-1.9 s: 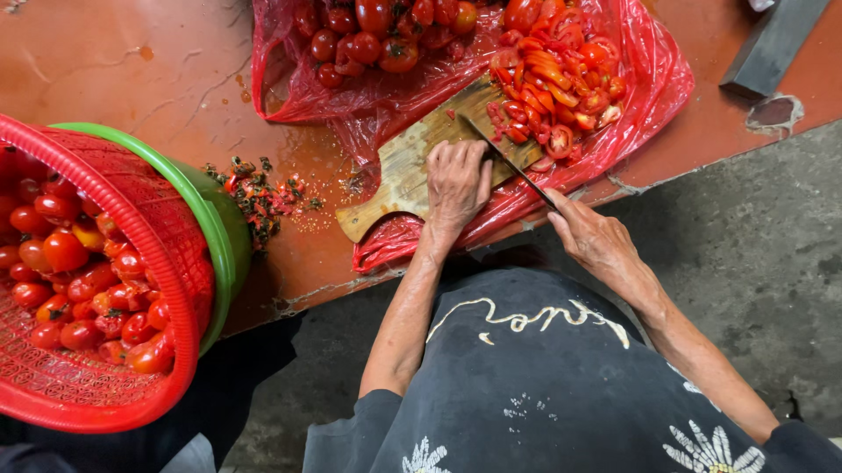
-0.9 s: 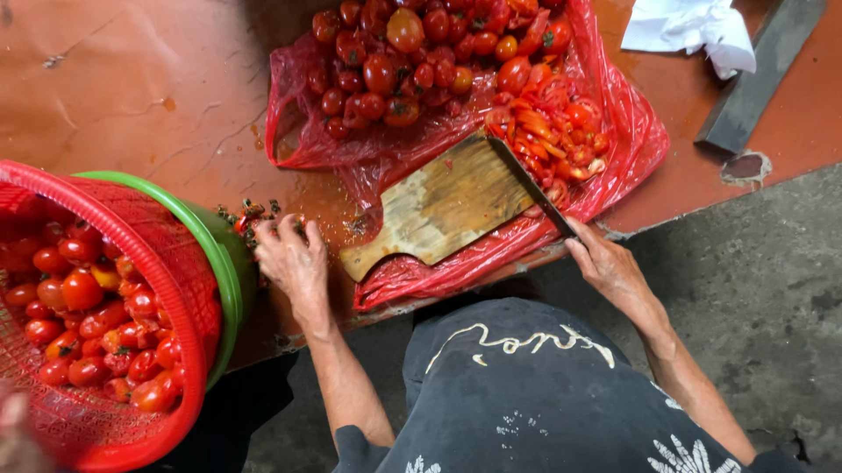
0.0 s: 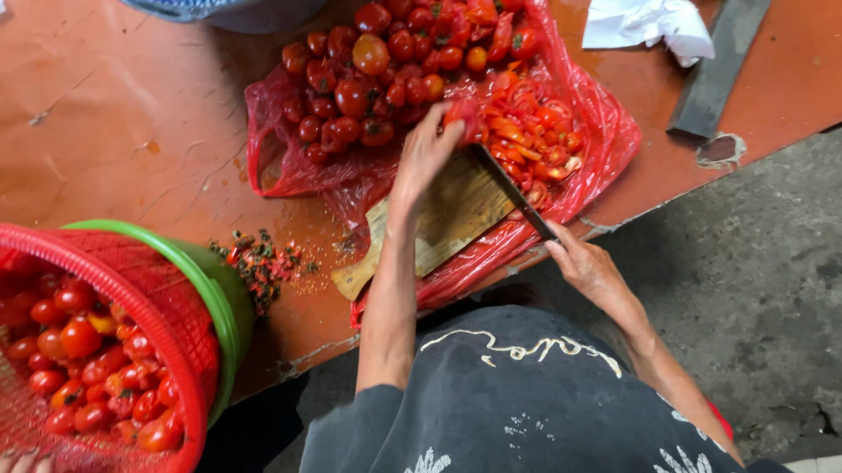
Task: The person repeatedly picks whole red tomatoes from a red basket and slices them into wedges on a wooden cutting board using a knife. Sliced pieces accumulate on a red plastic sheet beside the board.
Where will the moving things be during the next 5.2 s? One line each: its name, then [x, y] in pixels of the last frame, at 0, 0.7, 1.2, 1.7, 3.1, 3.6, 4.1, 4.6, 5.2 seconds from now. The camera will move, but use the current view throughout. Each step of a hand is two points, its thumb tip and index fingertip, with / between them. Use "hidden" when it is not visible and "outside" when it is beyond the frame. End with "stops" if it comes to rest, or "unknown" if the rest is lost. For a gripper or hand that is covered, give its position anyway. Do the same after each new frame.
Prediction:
cleaver knife: [513, 193] [525, 227] [535, 206] [522, 208] [489, 178] [522, 223] [514, 219] [489, 176] [517, 225]
red tomato: [462, 118] [484, 205] [482, 205] [482, 205] [491, 203] [489, 203] [485, 205] stops
left hand: [458, 124]/[456, 108] [489, 219]/[476, 192] [452, 174]/[456, 172] [438, 229]/[433, 209] [492, 209]/[486, 186] [489, 216]/[480, 192] [486, 214]/[476, 195] [480, 213]/[482, 189] [481, 211]/[477, 199]
right hand: [549, 245]/[547, 217] [577, 289]/[571, 254] [581, 269]/[579, 237] [572, 271]/[566, 239] [541, 245]/[535, 212] [575, 287]/[566, 252] [567, 277]/[558, 241] [535, 235]/[530, 202] [564, 283]/[557, 249]

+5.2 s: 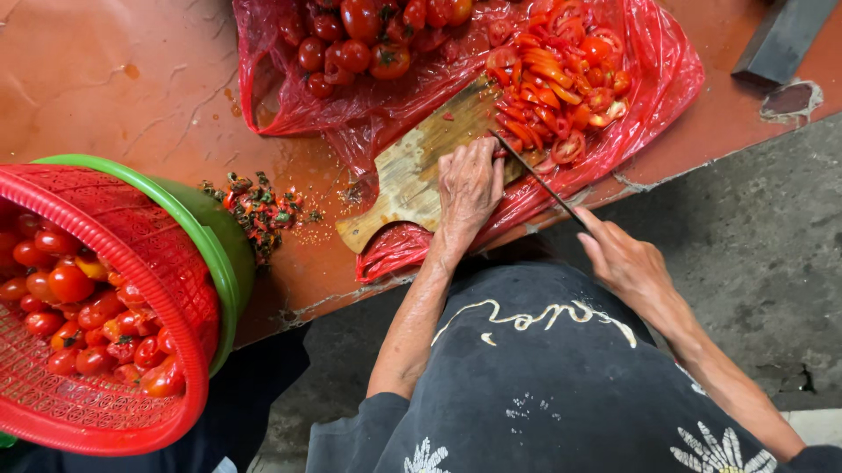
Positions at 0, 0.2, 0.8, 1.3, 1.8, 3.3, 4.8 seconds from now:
cleaver knife: [537, 177] [543, 172] [541, 177] [519, 160] [525, 144] [548, 181] [513, 142]
red tomato: [499, 150] [498, 153] [487, 129] hidden hidden hidden hidden
small orange tomato: hidden hidden hidden hidden [498, 149] [478, 146] hidden
left hand: [499, 160]/[496, 147] [498, 164]/[497, 149] [478, 130]/[475, 115] outside [497, 154]/[498, 131] [472, 146]/[472, 134] [480, 156]/[470, 134]
right hand: [581, 243]/[578, 206] [587, 244]/[585, 207] [590, 240]/[587, 205] [563, 230]/[561, 197] [565, 211]/[565, 179] [594, 248]/[590, 212] [558, 209]/[558, 177]

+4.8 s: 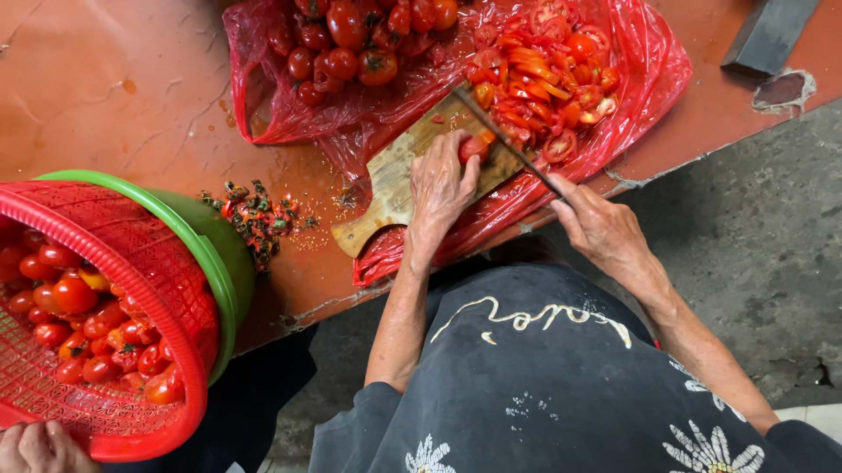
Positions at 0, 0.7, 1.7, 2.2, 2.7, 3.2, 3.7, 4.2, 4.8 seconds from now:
cleaver knife: [507, 142] [534, 164] [525, 150] [508, 174] [511, 178] [520, 155] [529, 162] [493, 143] [517, 175]
left hand: [474, 157]/[464, 136] [454, 162]/[455, 151] [452, 135]/[453, 127] [449, 161]/[454, 148] [316, 206]/[302, 190] [478, 163]/[489, 129] [493, 170]/[479, 141] [485, 168]/[480, 142] [483, 165]/[473, 145]
right hand: [554, 207]/[553, 175] [582, 228]/[578, 196] [567, 219]/[567, 187] [557, 233]/[551, 199] [562, 236]/[557, 203] [562, 221]/[563, 189] [572, 229]/[571, 196] [549, 218]/[545, 183] [567, 234]/[558, 198]

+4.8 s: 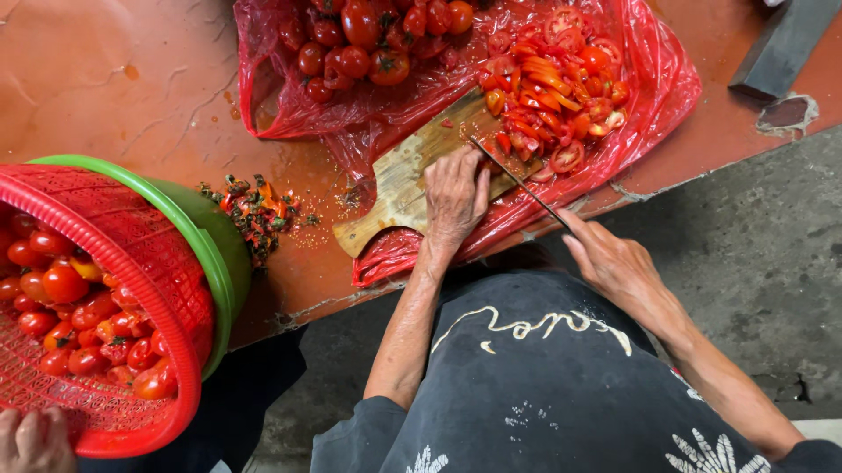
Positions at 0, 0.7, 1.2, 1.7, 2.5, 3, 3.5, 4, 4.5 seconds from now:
cleaver knife: [520, 183] [519, 176] [517, 179] [509, 185] [515, 143] [528, 191] [509, 150] [494, 136] [489, 144]
left hand: [486, 170]/[478, 150] [483, 171]/[478, 160] [478, 169]/[474, 158] outside [491, 176]/[481, 157] [484, 179]/[479, 151] [484, 182]/[482, 153] [489, 180]/[489, 154] [494, 178]/[489, 153]
right hand: [567, 243]/[559, 207] [565, 243]/[560, 206] [576, 245]/[570, 211] [550, 249]/[544, 216] [559, 211]/[556, 182] [580, 255]/[573, 221] [562, 222]/[557, 184] [544, 202]/[540, 167] [547, 216]/[541, 180]

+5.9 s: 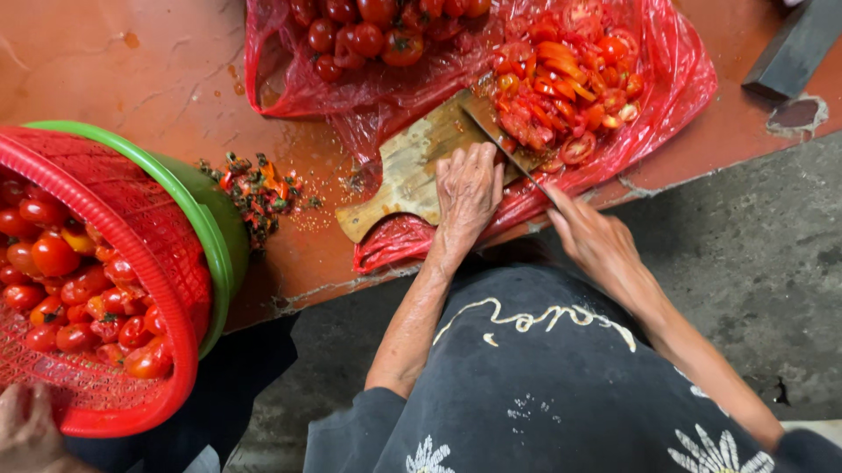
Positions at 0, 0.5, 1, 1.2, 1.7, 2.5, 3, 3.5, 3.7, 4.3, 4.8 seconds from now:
cleaver knife: [501, 142] [517, 174] [509, 125] [517, 132] [509, 125] [509, 151] [545, 156] [532, 153] [543, 155] [534, 164] [512, 125]
small red tomato: hidden hidden hidden hidden [428, 38] [497, 141] [497, 146] [505, 139] [505, 139] hidden hidden
left hand: [500, 166]/[492, 154] [493, 169]/[484, 154] [484, 146]/[480, 131] [438, 68]/[429, 49] [422, 46]/[417, 30] [494, 158]/[489, 136] [494, 154]/[493, 134] [466, 150]/[470, 145] [340, 161]/[336, 161] [515, 157]/[502, 136] [511, 150]/[505, 136]
right hand: [551, 221]/[547, 185] [564, 240]/[560, 202] [556, 194]/[555, 160] [557, 206]/[558, 168] [548, 193]/[551, 159] [553, 216]/[552, 183] [578, 227]/[580, 193] [571, 226]/[570, 190] [577, 226]/[580, 191] [574, 231]/[574, 193] [555, 193]/[555, 161]

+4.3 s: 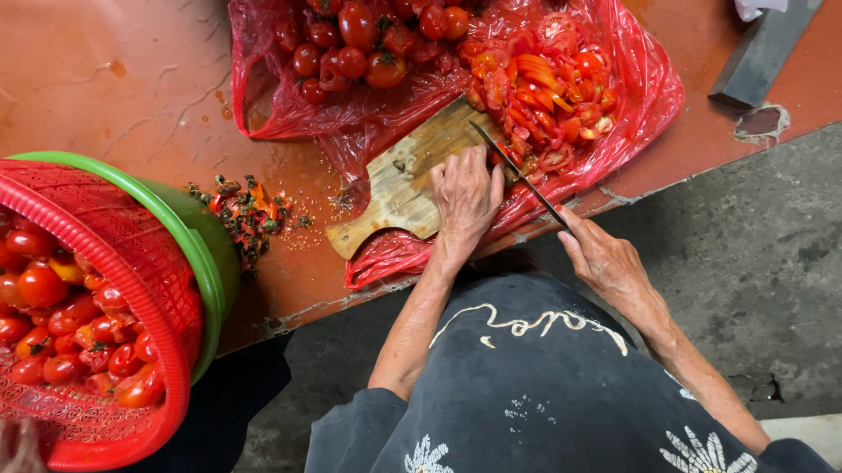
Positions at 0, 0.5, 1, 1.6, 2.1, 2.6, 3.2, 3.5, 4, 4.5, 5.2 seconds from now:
cleaver knife: [518, 175] [495, 139] [513, 145] [506, 151] [503, 145] [500, 169] [486, 169] [524, 204] [525, 183] [512, 195] [499, 188]
soft red tomato: hidden hidden hidden hidden [476, 138] [478, 161] [471, 169] [473, 158] [485, 171] [466, 167] hidden
left hand: [500, 169]/[486, 149] [496, 163]/[489, 150] [307, 191]/[308, 183] [428, 49]/[430, 6] [479, 151]/[467, 121] [479, 171]/[473, 151] [475, 178]/[467, 159] [476, 168]/[469, 150] [490, 177]/[475, 170] [463, 172]/[455, 156] [471, 180]/[461, 164]
right hand: [561, 239]/[558, 202] [540, 202]/[538, 171] [552, 211]/[551, 180] [542, 213]/[543, 182] [539, 208]/[539, 180] [544, 234]/[542, 202] [533, 231]/[530, 200] [568, 257]/[564, 226] [567, 246]/[565, 212] [560, 257]/[557, 222] [548, 247]/[544, 214]

